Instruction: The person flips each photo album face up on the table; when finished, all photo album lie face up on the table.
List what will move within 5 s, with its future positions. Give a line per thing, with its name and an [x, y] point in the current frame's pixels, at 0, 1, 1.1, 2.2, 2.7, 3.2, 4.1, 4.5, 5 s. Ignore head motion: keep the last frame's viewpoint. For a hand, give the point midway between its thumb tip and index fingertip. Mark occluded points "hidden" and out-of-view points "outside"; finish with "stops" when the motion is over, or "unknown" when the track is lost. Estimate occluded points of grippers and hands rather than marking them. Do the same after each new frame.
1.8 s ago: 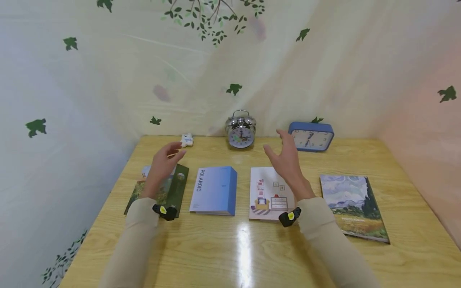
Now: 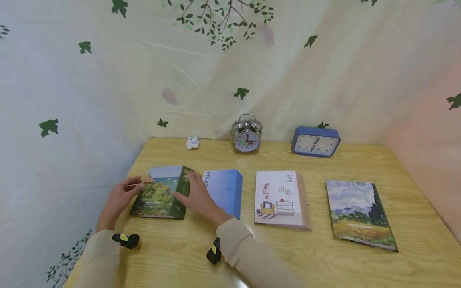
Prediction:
green album with coastal painting cover: [162, 192] [163, 191] [164, 191] [165, 187] [170, 184] [164, 180] [157, 181] stops
left hand: [143, 181] [150, 185] [150, 185] [163, 182] [168, 176] [159, 169] [150, 167] [149, 167] [149, 171]
right hand: [181, 181] [176, 192] [176, 192] [177, 180] [184, 173] [172, 168] [164, 172] [162, 179] [159, 183]

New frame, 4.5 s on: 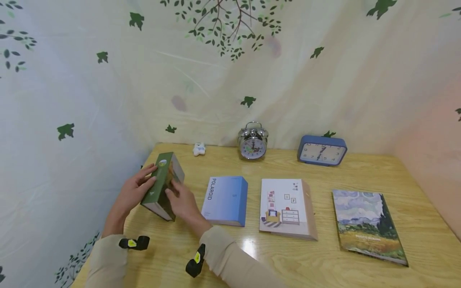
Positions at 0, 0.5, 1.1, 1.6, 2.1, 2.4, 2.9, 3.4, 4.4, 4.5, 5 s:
green album with coastal painting cover: [163, 186] [161, 186] [159, 189] [161, 192] [159, 194] [157, 194] stops
left hand: [158, 171] [158, 174] [149, 180] [144, 184] [141, 188] [138, 187] [139, 177] [175, 174] [213, 191] [214, 192] [224, 192]
right hand: [170, 182] [166, 187] [166, 195] [169, 198] [170, 199] [174, 193] [201, 175] [229, 174] [241, 190] [242, 190] [244, 184]

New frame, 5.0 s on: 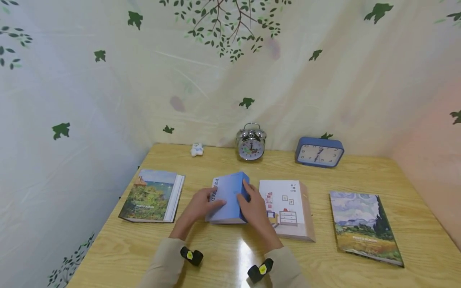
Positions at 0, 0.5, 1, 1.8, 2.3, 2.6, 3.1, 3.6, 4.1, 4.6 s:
blue Polaroid album: [228, 198] [233, 195] [228, 192] [215, 193] [208, 194] [207, 198] stops
left hand: [222, 193] [229, 190] [224, 178] [214, 176] [204, 178] [198, 183] [193, 186] [190, 181] [209, 178] [242, 191]
right hand: [242, 185] [245, 181] [237, 178] [222, 182] [218, 191] [217, 194] [215, 197] [217, 196] [241, 185] [281, 189]

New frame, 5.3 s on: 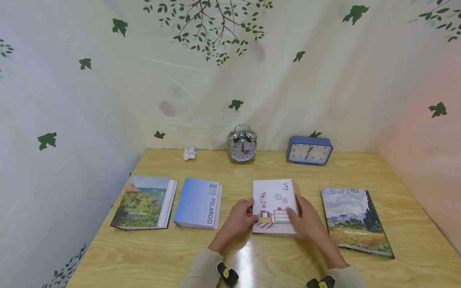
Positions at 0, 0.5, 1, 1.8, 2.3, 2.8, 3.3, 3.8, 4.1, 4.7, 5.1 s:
pink album with room illustration: [277, 207] [280, 207] [282, 204] [284, 199] [279, 197] [265, 195] [251, 197] [252, 200] [260, 204] stops
left hand: [257, 207] [262, 209] [268, 207] [277, 199] [273, 188] [259, 182] [251, 182] [245, 189] [248, 194] [247, 197] [241, 197]
right hand: [294, 200] [296, 198] [297, 191] [296, 187] [289, 185] [272, 184] [259, 191] [260, 198] [266, 199] [265, 200] [263, 203]

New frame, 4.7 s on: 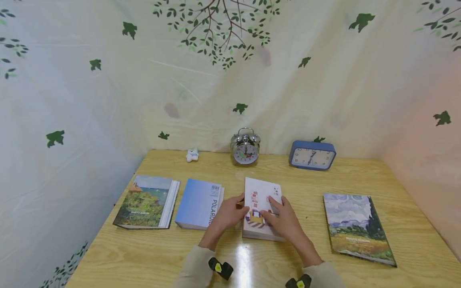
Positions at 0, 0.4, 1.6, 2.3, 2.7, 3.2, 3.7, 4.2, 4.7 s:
green album with wheat field and cypress cover: [358, 228] [358, 228] [358, 228] [358, 228] [358, 228] [358, 226] [359, 225] [359, 220] [357, 217]
left hand: [249, 199] [244, 200] [269, 196] [308, 215] [324, 221] [338, 231] [333, 239] [342, 230] [346, 224]
right hand: [267, 204] [265, 207] [314, 205] [358, 210] [373, 214] [377, 220] [379, 219] [381, 214] [379, 213]

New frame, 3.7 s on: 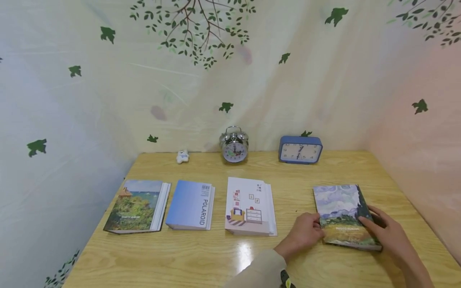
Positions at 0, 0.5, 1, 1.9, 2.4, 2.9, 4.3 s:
green album with wheat field and cypress cover: [345, 216] [345, 211] [343, 208] [338, 204] [329, 201] [316, 201] [317, 212]
left hand: [321, 231] [329, 221] [333, 216] [329, 205] [321, 191] [309, 188] [302, 206]
right hand: [365, 209] [366, 203] [364, 203] [355, 196] [338, 192] [325, 190] [322, 206]

